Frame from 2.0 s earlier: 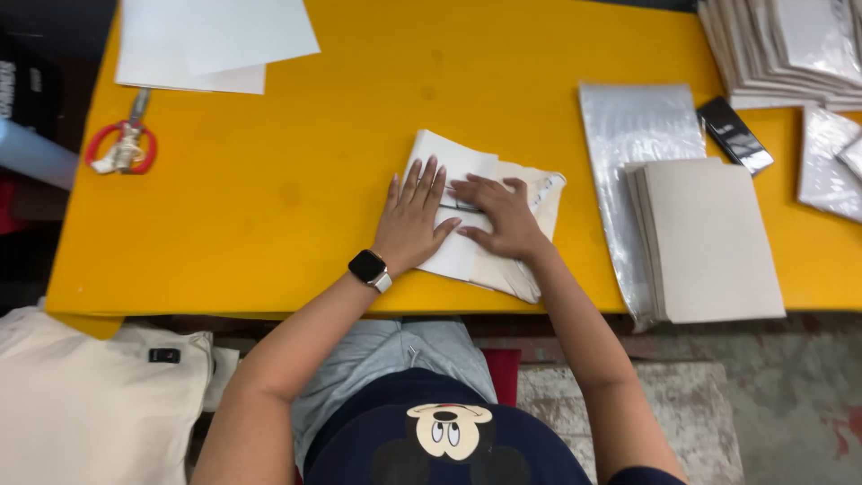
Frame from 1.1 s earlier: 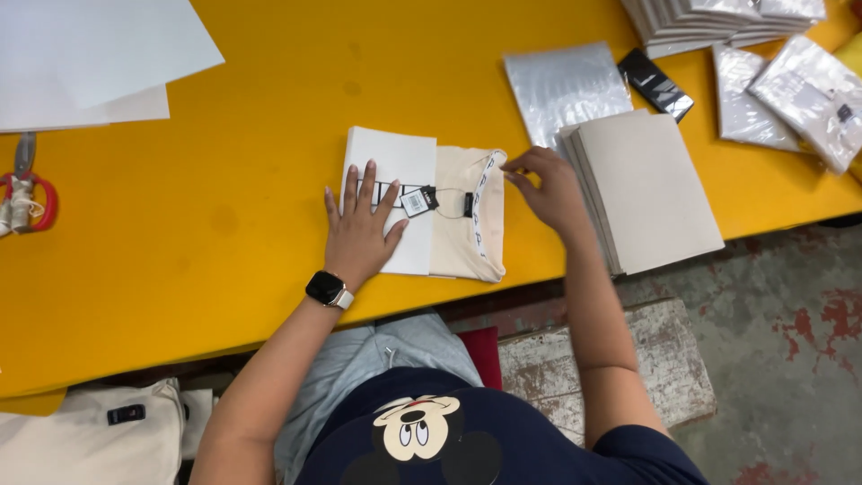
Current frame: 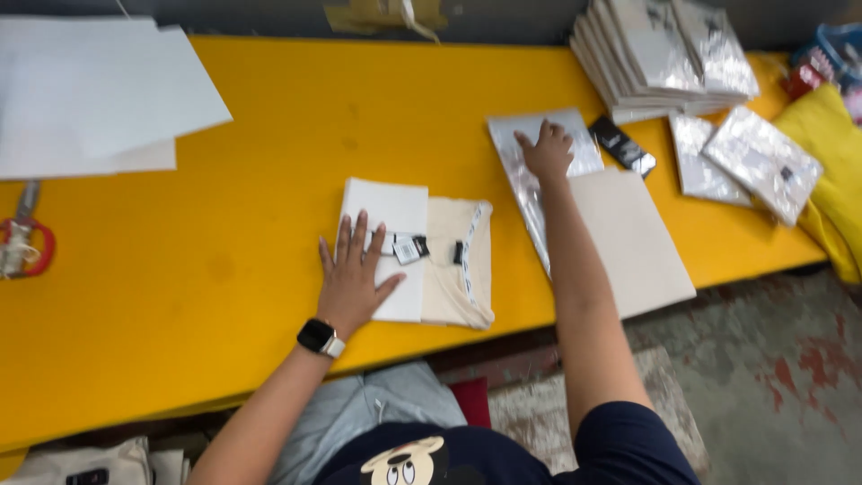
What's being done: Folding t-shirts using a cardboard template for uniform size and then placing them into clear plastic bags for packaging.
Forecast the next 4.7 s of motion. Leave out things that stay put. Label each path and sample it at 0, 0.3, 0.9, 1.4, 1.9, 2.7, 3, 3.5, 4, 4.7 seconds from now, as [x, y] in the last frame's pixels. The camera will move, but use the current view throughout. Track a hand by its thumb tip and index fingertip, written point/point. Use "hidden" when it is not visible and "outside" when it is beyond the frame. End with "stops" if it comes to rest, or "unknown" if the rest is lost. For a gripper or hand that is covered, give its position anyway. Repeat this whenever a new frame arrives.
folded cream t-shirt with white paper wrap: [415, 253] [415, 253] [415, 253] [410, 258] [424, 255] [391, 290] [391, 290] [395, 285] [384, 290] [393, 294]
clear plastic bag: [552, 182] [548, 172] [469, 65] [248, 176] [229, 160] [316, 123] [310, 78] [329, 126] [322, 160] [292, 214]
left hand: [402, 275]/[384, 227] [395, 261]/[375, 222] [461, 133]/[411, 105] [169, 152]/[134, 130] [268, 217]/[271, 217] [362, 192]/[353, 174] [245, 98]/[252, 86] [289, 209]/[307, 199] [268, 244]/[271, 245] [312, 324]/[319, 324]
right hand: [518, 132]/[546, 122] [534, 125]/[544, 125] [407, 39]/[402, 37] [406, 214]/[419, 199] [433, 211]/[441, 188] [397, 164]/[392, 162] [367, 42]/[354, 39] [404, 202]/[396, 187] [398, 244]/[389, 231] [413, 248]/[402, 239]

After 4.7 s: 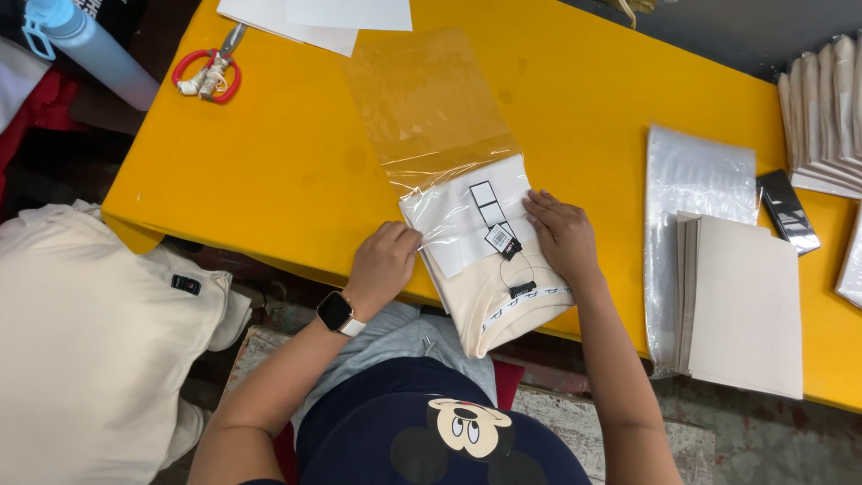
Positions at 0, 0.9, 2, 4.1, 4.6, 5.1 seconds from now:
folded cream t-shirt with white paper wrap: [490, 251] [485, 252] [495, 244] [498, 218] [493, 216] [502, 186]
clear plastic bag: [438, 135] [440, 141] [459, 140] [494, 185] [490, 187] [498, 168]
pile of unfolded cream t-shirts: [101, 350] [101, 350] [101, 350] [49, 287] [145, 277] [145, 277]
left hand: [412, 242]/[417, 246] [413, 246]/[415, 248] [423, 247]/[425, 251] [107, 278]/[40, 308] [500, 344]/[517, 285] [518, 272]/[534, 256]
right hand: [530, 216]/[523, 202] [533, 221]/[527, 207] [452, 289]/[462, 240] [527, 304]/[549, 265] [527, 298]/[534, 258] [527, 309]/[529, 284]

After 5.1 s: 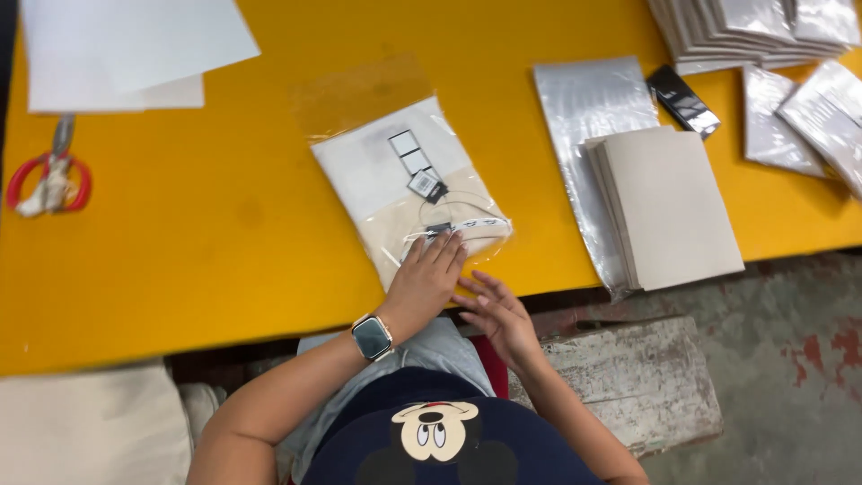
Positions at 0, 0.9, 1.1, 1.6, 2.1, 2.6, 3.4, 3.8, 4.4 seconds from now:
folded cream t-shirt with white paper wrap: [411, 191] [438, 190] [438, 190] [438, 190] [438, 190] [419, 194] [412, 196] [413, 201] [385, 201]
clear plastic bag: [401, 172] [425, 167] [425, 167] [425, 167] [425, 167] [406, 172] [406, 175] [407, 192] [381, 196]
left hand: [456, 270]/[465, 249] [455, 314]/[480, 302] [448, 314]/[472, 305] [437, 309]/[467, 280] [443, 303]/[457, 272] [476, 290]/[488, 251] [469, 280]/[495, 250] [474, 300]/[499, 272] [455, 291]/[478, 267]
right hand: [479, 300]/[474, 273] [529, 310]/[537, 316] [505, 305]/[517, 307] [505, 338]/[513, 332] [519, 354]/[523, 350] [519, 354]/[493, 312] [492, 268]/[474, 252] [472, 259]/[460, 251] [441, 248]/[433, 229]

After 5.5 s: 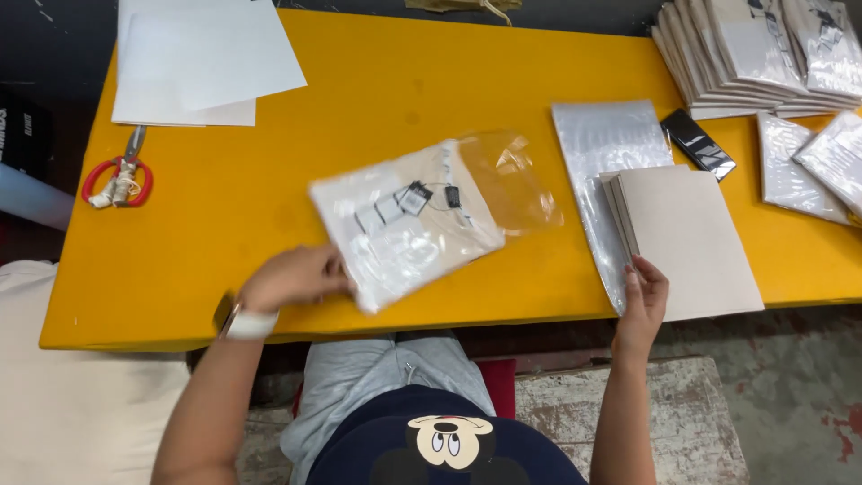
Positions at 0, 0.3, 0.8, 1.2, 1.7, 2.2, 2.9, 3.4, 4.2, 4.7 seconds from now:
folded cream t-shirt with white paper wrap: [407, 224] [417, 245] [396, 212] [393, 177] [387, 174] [390, 182] [388, 182] [395, 183] [394, 175] [396, 182]
clear plastic bag: [434, 216] [418, 220] [417, 198] [419, 182] [409, 197] [402, 198] [402, 201] [416, 203] stops
left hand: [350, 267]/[337, 257] [401, 219]/[392, 188] [407, 189]/[433, 154] [448, 263]/[454, 223] [455, 314]/[467, 303] [458, 306]/[486, 293] [467, 324]/[487, 307] [356, 174]/[345, 150] [357, 173]/[343, 147] [342, 165]/[335, 143]
right hand: [629, 275]/[636, 261] [471, 213]/[470, 183] [549, 187]/[559, 183] [529, 239]/[541, 238] [492, 315]/[492, 318] [433, 251]/[427, 221] [418, 231]/[410, 212] [428, 241]/[417, 227] [418, 244]/[433, 192] [417, 277]/[413, 239]

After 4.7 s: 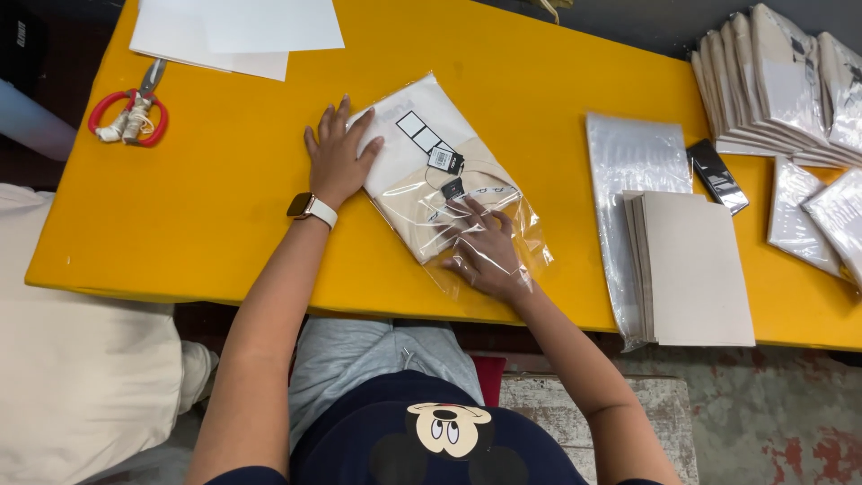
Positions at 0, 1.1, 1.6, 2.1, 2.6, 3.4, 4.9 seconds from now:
folded cream t-shirt with white paper wrap: [427, 166] [443, 223] [432, 227] [381, 150] [374, 158] [373, 167] [382, 183]
clear plastic bag: [443, 189] [451, 201] [435, 202] [407, 158] [395, 185] [394, 192] [398, 204]
left hand: [377, 138]/[371, 114] [409, 255]/[409, 213] [448, 228]/[452, 184] [445, 232]/[431, 185] [420, 328]/[451, 292] [423, 328]/[436, 265] [370, 247]/[364, 203]
right hand: [438, 266]/[437, 227] [545, 223]/[540, 206] [466, 208]/[474, 178] [541, 224]/[555, 211] [466, 310]/[464, 286] [413, 257]/[387, 220] [422, 268]/[428, 220]

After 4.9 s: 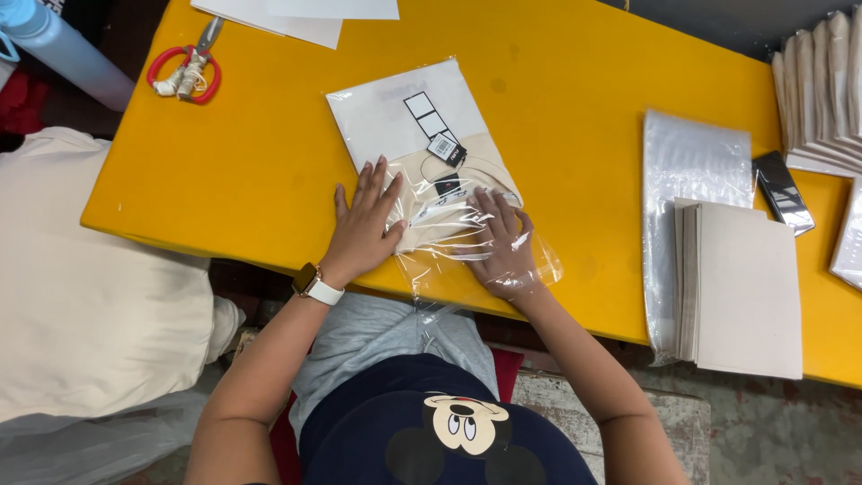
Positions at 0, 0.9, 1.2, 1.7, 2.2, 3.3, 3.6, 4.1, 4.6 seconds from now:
folded cream t-shirt with white paper wrap: [424, 159] [418, 219] [468, 238] [455, 233] [469, 219] [514, 112] stops
clear plastic bag: [438, 183] [441, 209] [458, 211] [444, 205] [468, 185] [505, 149] [512, 136] [505, 138] [502, 143]
left hand: [404, 224]/[403, 179] [403, 227]/[392, 188] [429, 203]/[406, 162] [434, 194]/[420, 157] [398, 120]/[383, 107] [446, 167]/[444, 154] [476, 145]/[480, 117] [467, 182]/[480, 149] [462, 186]/[481, 151]
right hand: [454, 251]/[466, 202] [643, 230]/[636, 222] [526, 198]/[524, 176] [479, 164]/[482, 135] [553, 114]/[545, 117] [554, 193]/[559, 190] [495, 205]/[492, 195] [432, 232]/[434, 219] [435, 255]/[441, 255]

